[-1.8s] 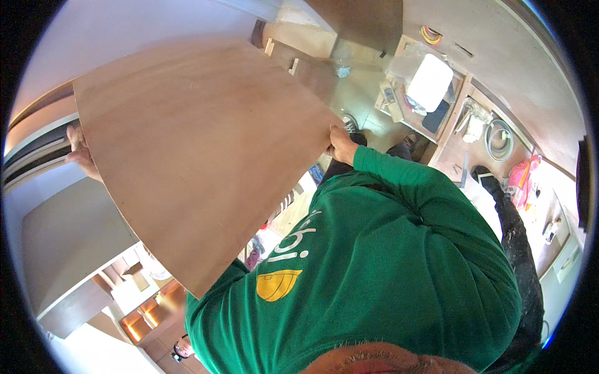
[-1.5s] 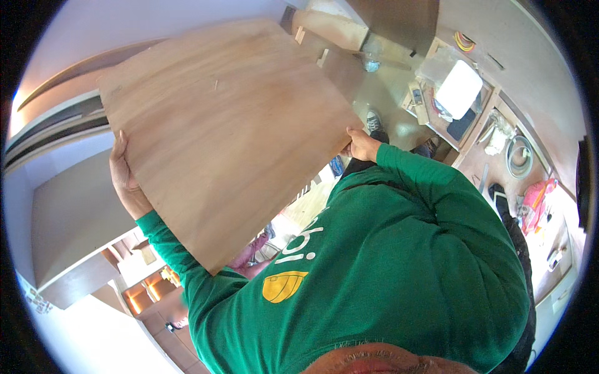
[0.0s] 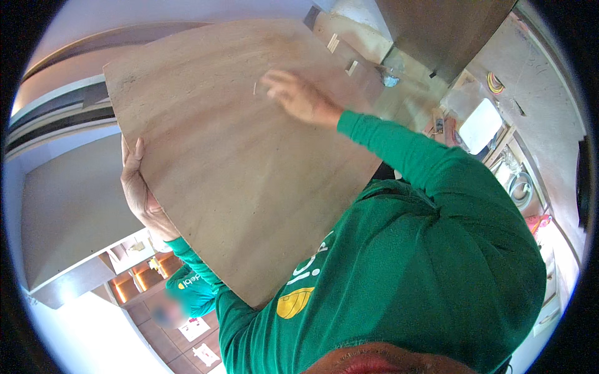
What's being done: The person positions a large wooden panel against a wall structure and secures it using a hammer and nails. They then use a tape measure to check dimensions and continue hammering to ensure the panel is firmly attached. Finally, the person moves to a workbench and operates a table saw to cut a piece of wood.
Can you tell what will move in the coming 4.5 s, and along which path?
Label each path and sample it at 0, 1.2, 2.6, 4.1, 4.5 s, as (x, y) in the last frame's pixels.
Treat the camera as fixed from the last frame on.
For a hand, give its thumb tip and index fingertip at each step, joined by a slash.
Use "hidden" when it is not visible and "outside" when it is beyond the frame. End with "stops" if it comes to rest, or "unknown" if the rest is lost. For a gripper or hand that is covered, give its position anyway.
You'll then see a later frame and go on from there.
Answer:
large plywood panel: (245, 145) (261, 153) (332, 28) hidden (544, 252)
left hand: (142, 140)/(139, 121) (126, 75)/(130, 49) outside (553, 210)/(564, 201) (535, 199)/(551, 201)
right hand: (274, 95)/(266, 82) (301, 300)/(243, 233) (370, 155)/(428, 87) unknown

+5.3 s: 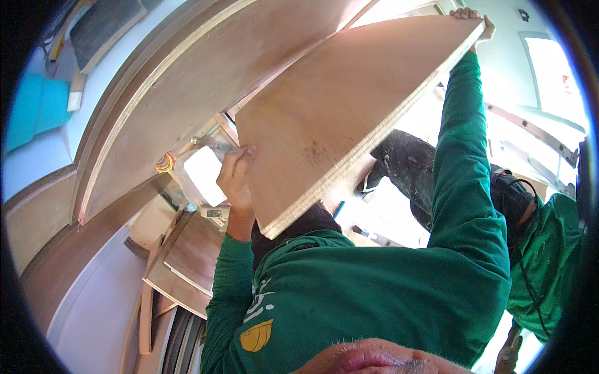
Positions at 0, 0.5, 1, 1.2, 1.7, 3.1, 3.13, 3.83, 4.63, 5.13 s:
large plywood panel: (342, 108) (294, 54) (299, 34) (299, 17) (311, 18) (264, 41) (272, 37) (242, 68) (241, 94) (220, 130)
left hand: (256, 161)/(253, 149) (246, 103)/(234, 102) (232, 89)/(212, 101) (223, 82)/(203, 101) (216, 78)/(204, 102) (215, 77)/(198, 94) (218, 75)/(199, 91) (212, 81)/(193, 81) (220, 69)/(192, 61) (212, 58)/(186, 52)
right hand: (487, 21)/(475, 19) outside outside outside outside outside outside (264, 6)/outside (277, 43)/(321, 13) (274, 194)/(289, 184)

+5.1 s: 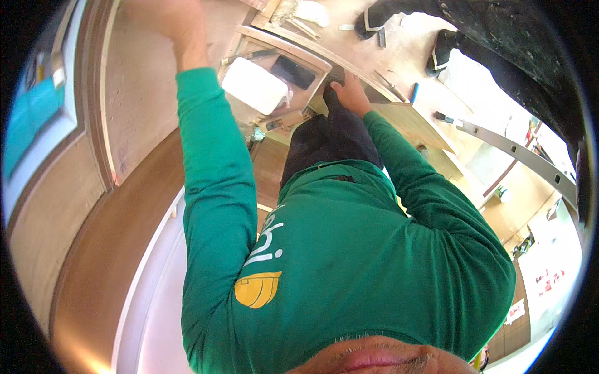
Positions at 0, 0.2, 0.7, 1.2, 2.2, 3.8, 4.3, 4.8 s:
large plywood panel: (223, 14) outside outside outside hidden outside outside outside
small wooden hand plane: (281, 122) (281, 122) (281, 122) (277, 127) hidden hidden hidden outside
right hand: (334, 83)/(348, 68) (356, 84)/(368, 76) (336, 82)/(341, 74) (293, 119)/(286, 109) outside unknown

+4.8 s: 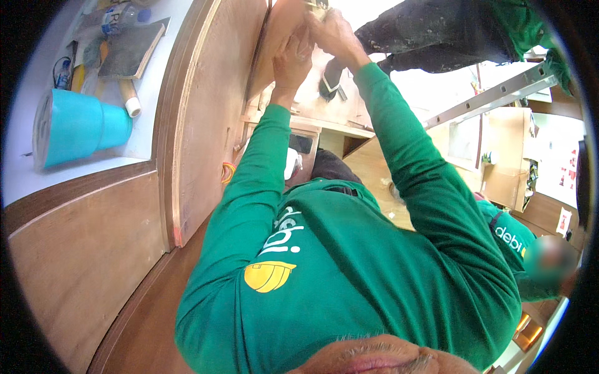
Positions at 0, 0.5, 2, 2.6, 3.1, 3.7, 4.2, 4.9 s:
large plywood panel: (281, 28) (279, 20) (278, 8) (291, 2) (280, 4) outside outside outside
small wooden hand plane: (317, 7) (303, 0) (356, 12) outside outside outside hidden hidden
left hand: (310, 49)/(304, 28) (299, 40)/(291, 22) (292, 38)/(281, 22) (297, 54)/(298, 25) (291, 56)/(288, 35) (285, 46)/(278, 25) (289, 49)/(282, 30) (287, 49)/(282, 31)
right hand: (305, 22)/(324, 28) (293, 13)/(304, 14) (351, 41)/(353, 36) outside/(321, 4) outside outside outside outside

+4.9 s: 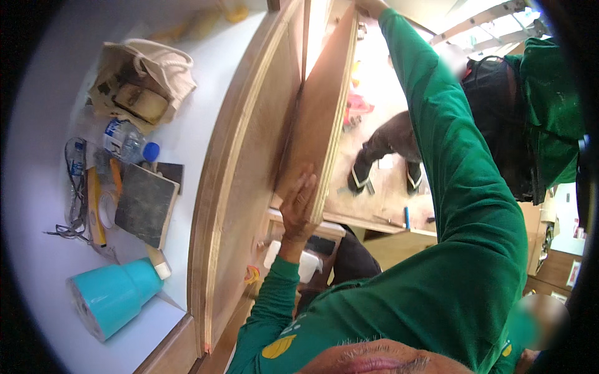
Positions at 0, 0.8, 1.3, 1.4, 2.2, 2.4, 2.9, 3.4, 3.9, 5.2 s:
large plywood panel: (323, 117) (317, 128) (326, 141) (324, 144) (311, 146) (333, 152) (330, 138) (325, 143) (326, 159) (309, 163)
small wooden hand plane: hidden hidden (361, 75) (360, 87) (355, 96) (390, 61) hidden hidden hidden (370, 187)
left hand: (321, 191)/(318, 175) (320, 187)/(313, 172) (325, 189)/(328, 166) (329, 189)/(335, 165) (332, 183)/(329, 162) (355, 195)/(349, 170) (349, 205)/(353, 185) (346, 199)/(347, 178) (350, 199)/(352, 174) (339, 183)/(333, 164)
right hand: outside/(350, 2) (337, 11)/(338, 20) (339, 82)/(351, 97) (344, 102)/(358, 109) (340, 122)/(349, 118) (366, 66)/(368, 67) (372, 2)/(373, 10) (372, 3)/(374, 15) (369, 48)/(370, 62) (362, 206)/(369, 215)

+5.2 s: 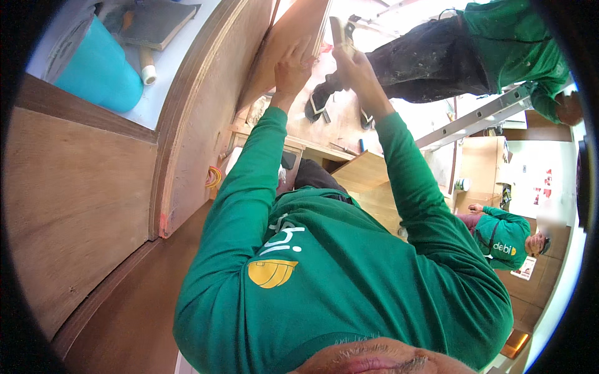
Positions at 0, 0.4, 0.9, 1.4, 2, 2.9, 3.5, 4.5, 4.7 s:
large plywood panel: (292, 37) (293, 45) (284, 37) (280, 40) (276, 60) (261, 34) (256, 48) (283, 12) (288, 7)
small wooden hand plane: (342, 39) (337, 28) (314, 33) (313, 27) (304, 48) (298, 115) (293, 144) (288, 146) (287, 147)
left hand: (313, 60)/(312, 37) (321, 65)/(320, 49) (305, 54)/(304, 39) (304, 56)/(300, 40) (305, 61)/(297, 44) (239, 49)/(219, 60) (235, 44)/(221, 58) (232, 44)/(219, 14) (235, 42)/(219, 15)
right hand: (336, 52)/(341, 69) (323, 40)/(337, 50) (306, 49)/(317, 54) (297, 34)/(308, 39) (307, 49)/(316, 48) (297, 123)/(297, 127) (291, 151)/(289, 156) (286, 153)/(286, 154) (285, 154)/(285, 154)

